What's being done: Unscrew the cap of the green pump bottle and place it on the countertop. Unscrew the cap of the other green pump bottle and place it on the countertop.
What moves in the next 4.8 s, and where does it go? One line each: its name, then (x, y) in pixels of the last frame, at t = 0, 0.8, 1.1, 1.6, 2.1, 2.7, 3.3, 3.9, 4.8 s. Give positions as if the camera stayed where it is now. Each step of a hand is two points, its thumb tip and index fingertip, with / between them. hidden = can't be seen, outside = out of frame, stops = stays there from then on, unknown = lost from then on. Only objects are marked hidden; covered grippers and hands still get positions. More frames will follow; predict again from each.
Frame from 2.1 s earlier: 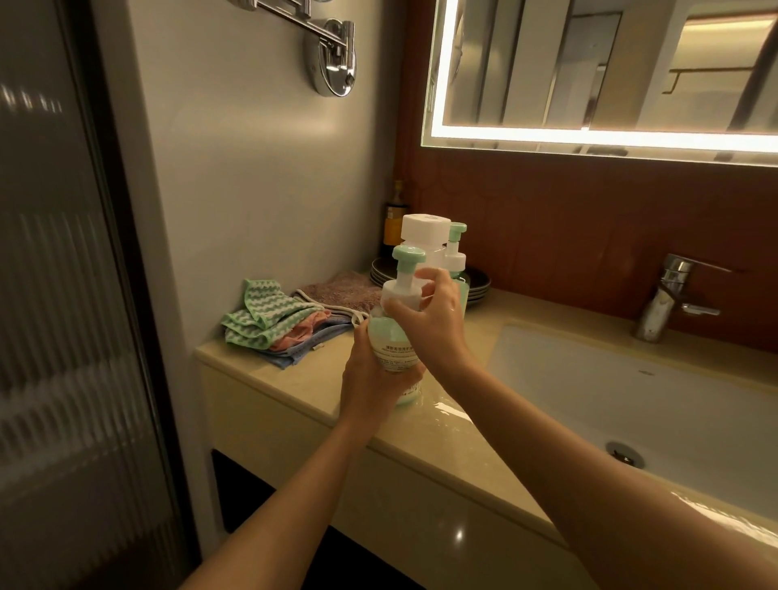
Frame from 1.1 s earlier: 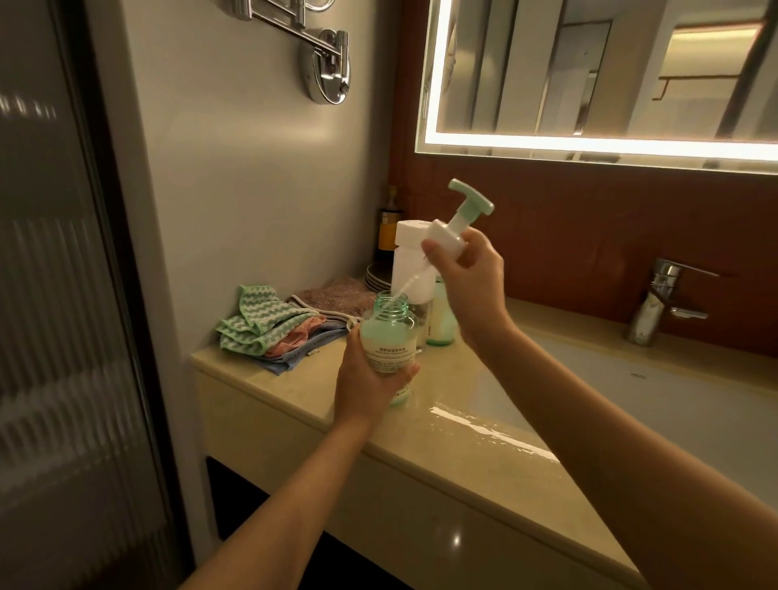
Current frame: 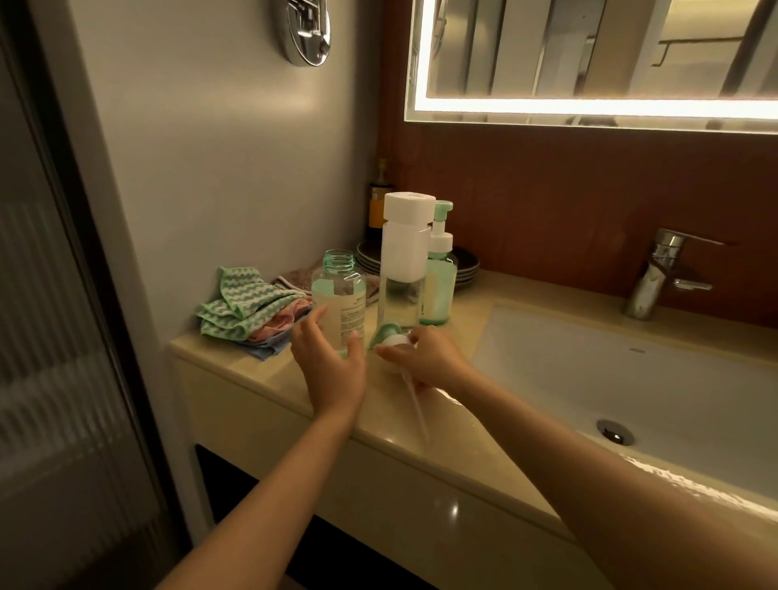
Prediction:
green translucent bottle: (438, 288) (438, 288) (434, 281) (445, 292) (474, 400) (476, 436) (449, 417) (434, 391) (436, 390)
green and white pump cap: (440, 235) (440, 235) (439, 230) (450, 236) (456, 269) (455, 281) (455, 280) (446, 279) (442, 279)
left hand: (353, 331)/(325, 306) (346, 329)/(323, 310) (350, 329)/(328, 309) (351, 330)/(333, 311) (388, 333)/(365, 313) (460, 361)/(420, 306) (451, 363)/(416, 308) (447, 359)/(409, 306) (452, 361)/(409, 307)
right hand: (373, 344)/(396, 345) (433, 234)/(460, 227) (424, 230)/(441, 223) (434, 240)/(446, 233) (429, 269)/(447, 251) (420, 277)/(444, 266) (422, 292)/(443, 266) (420, 282)/(440, 254) (415, 280)/(435, 249)

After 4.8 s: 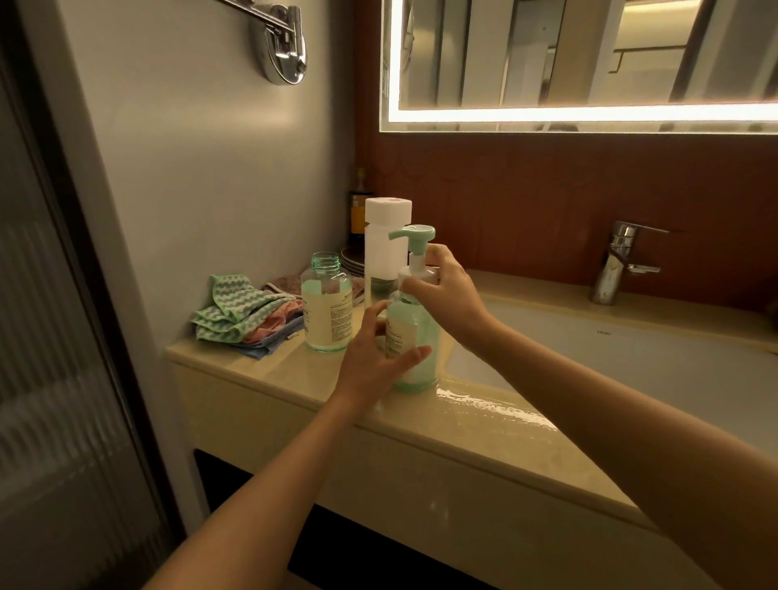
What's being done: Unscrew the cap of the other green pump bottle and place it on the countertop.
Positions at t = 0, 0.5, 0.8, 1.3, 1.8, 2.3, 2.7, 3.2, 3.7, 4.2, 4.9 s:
green and white pump cap: (417, 265) (419, 265) (421, 266) (420, 265) (418, 265) (418, 265) (418, 265) (419, 267) (421, 268) (451, 212) (466, 325)
left hand: (433, 344)/(393, 300) (430, 346)/(392, 301) (430, 345)/(392, 300) (427, 344)/(391, 301) (427, 345)/(390, 301) (425, 345)/(391, 301) (426, 345)/(392, 301) (425, 345)/(391, 300) (425, 345)/(391, 299) (427, 348)/(391, 300) (417, 344)/(388, 297)
right hand: (395, 274)/(412, 245) (391, 274)/(419, 244) (403, 272)/(419, 239) (402, 270)/(419, 240) (397, 268)/(426, 243) (396, 269)/(429, 236) (398, 273)/(423, 232) (401, 280)/(424, 241) (398, 286)/(424, 245) (434, 205)/(452, 193) (456, 300)/(459, 319)

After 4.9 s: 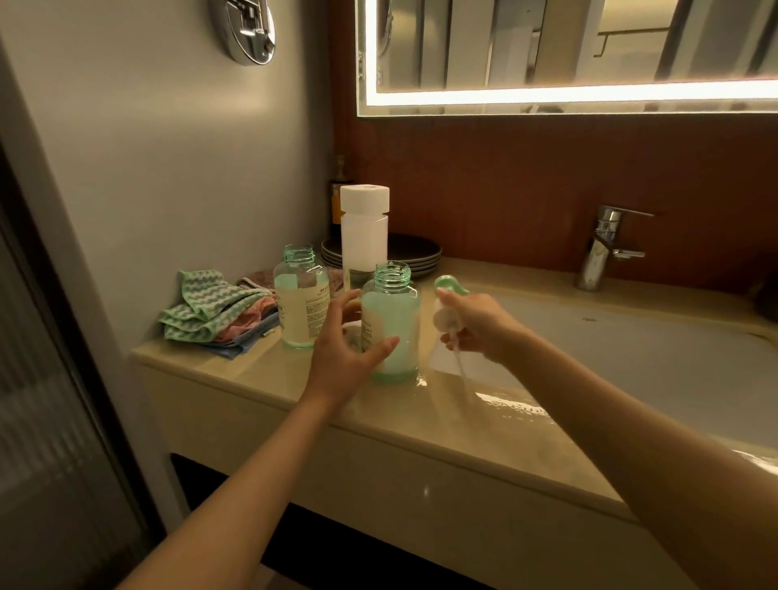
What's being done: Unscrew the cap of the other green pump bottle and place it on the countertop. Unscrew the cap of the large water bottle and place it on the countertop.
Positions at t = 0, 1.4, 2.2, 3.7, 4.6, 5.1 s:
green translucent bottle: (390, 326) (366, 314) (367, 327) stops
green and white pump cap: (449, 316) (408, 325) stops
tall frosted water bottle: (363, 268) (363, 268) (358, 252) (503, 277) (544, 400) (560, 398)
white square bottle cap: (365, 199) (365, 199) (363, 196) (499, 162) (516, 244) (514, 244)
left hand: (396, 338)/(365, 290) (360, 320)/(336, 292) (340, 311)/(327, 290) (320, 300)/(317, 283) (436, 339)/(427, 321) (542, 343)/(462, 279)
right hand: (437, 291)/(441, 310) (416, 299)/(419, 323) (352, 244)/(392, 227) (456, 239)/(476, 210) (461, 314)/(484, 276) (476, 187)/(489, 174)

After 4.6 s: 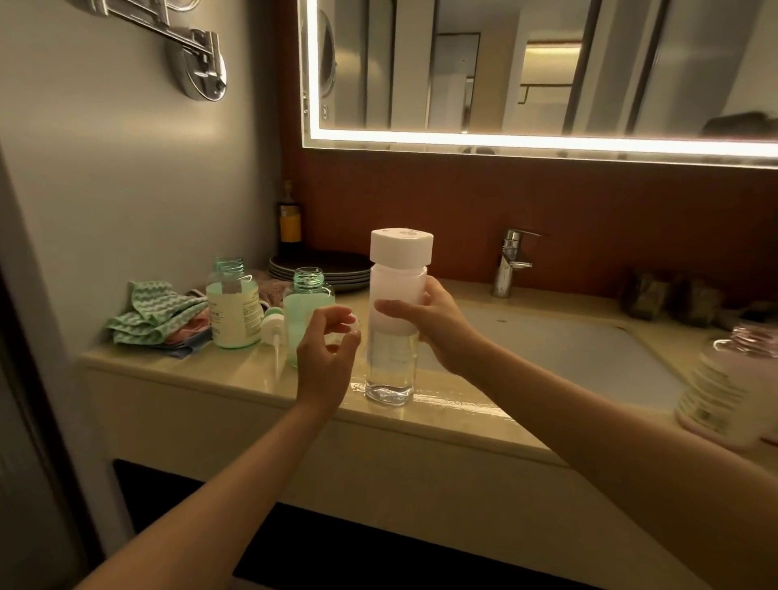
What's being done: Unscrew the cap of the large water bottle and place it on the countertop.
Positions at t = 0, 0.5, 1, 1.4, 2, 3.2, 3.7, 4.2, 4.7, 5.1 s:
white square bottle cap: (401, 247) (396, 246) (395, 243) (396, 244) (395, 244) (396, 245) (398, 244) (398, 245) (396, 244) (436, 224)
left hand: (357, 325)/(351, 312) (435, 323)/(378, 279) (421, 328)/(376, 291) (422, 328)/(377, 288) (422, 331)/(376, 290) (425, 331)/(379, 289) (423, 333)/(378, 289) stops
right hand: (375, 304)/(397, 277) (377, 208)/(393, 200) (362, 241)/(369, 211) (363, 252)/(371, 228) (365, 255)/(364, 225) (356, 251)/(362, 213) (351, 255)/(376, 221) (359, 254)/(377, 231) (367, 263)/(378, 230) (404, 235)/(427, 199)

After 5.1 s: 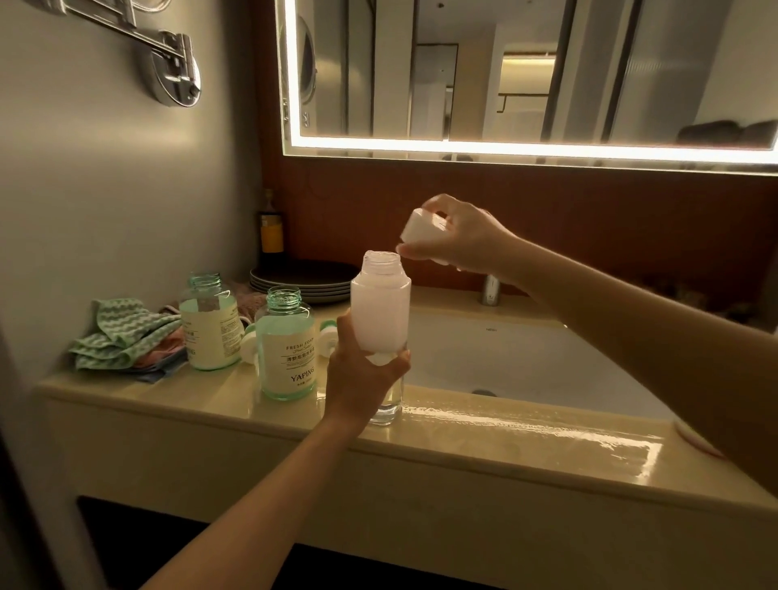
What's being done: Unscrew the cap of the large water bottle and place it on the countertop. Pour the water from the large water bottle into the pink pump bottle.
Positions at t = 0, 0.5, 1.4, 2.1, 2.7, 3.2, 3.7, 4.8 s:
white square bottle cap: (427, 234) (436, 402) stops
tall pinkish frosted water bottle: hidden hidden hidden outside outside (680, 260) (599, 352) (592, 371)
white square bottle cap: hidden hidden outside outside outside (715, 170) (628, 257) (622, 278)
left hand: (411, 351)/(362, 306) (409, 357)/(341, 298) (764, 308)/(710, 272) outside outside (698, 166)/(706, 149) (611, 248)/(623, 237) (635, 347)/(576, 297)
right hand: (394, 247)/(416, 208) (416, 423)/(419, 372) outside (774, 313)/outside (773, 262)/outside (654, 215)/(690, 196) (572, 298)/(600, 279) (598, 273)/(608, 237)

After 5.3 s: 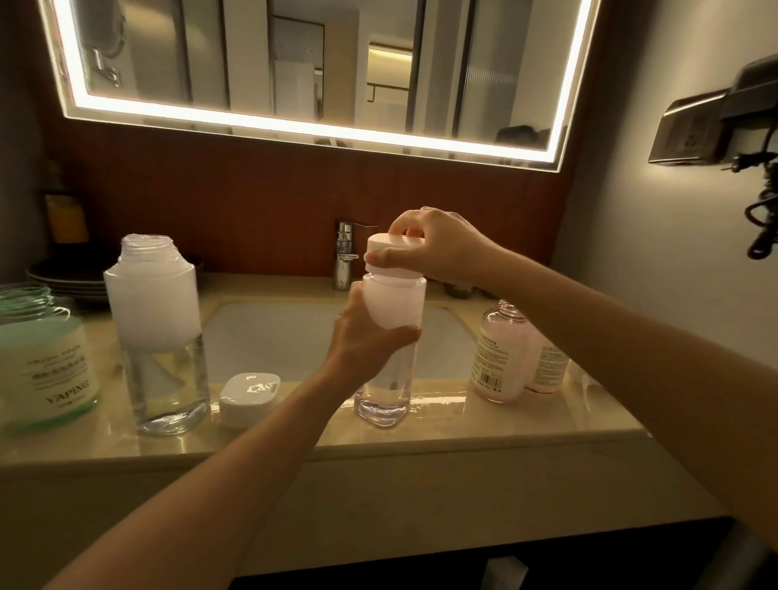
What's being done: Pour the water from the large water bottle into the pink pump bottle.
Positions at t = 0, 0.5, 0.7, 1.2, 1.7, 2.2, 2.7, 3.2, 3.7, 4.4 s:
tall pinkish frosted water bottle: (390, 344) (391, 344) (391, 345) (390, 345) (389, 345) (390, 344) (374, 336) (374, 335) (411, 305) (440, 283)
white square bottle cap: (395, 253) (395, 252) (396, 252) (394, 252) (394, 254) (407, 230) (421, 362) (421, 389) stops
left hand: (419, 323)/(378, 278) (418, 327)/(380, 280) (419, 327)/(381, 280) (419, 329)/(379, 281) (419, 330)/(378, 281) (419, 334)/(380, 282) (401, 331)/(361, 283) (402, 328)/(360, 284) (441, 310)/(410, 259) (462, 309)/(462, 254)
right hand: (365, 249)/(384, 229) (375, 256)/(369, 228) (360, 246)/(367, 199) (352, 254)/(365, 210) (356, 266)/(365, 208) (383, 242)/(386, 198) (405, 374)/(416, 333) (404, 373)/(424, 337) (499, 315)/(546, 303) (492, 316)/(527, 308)

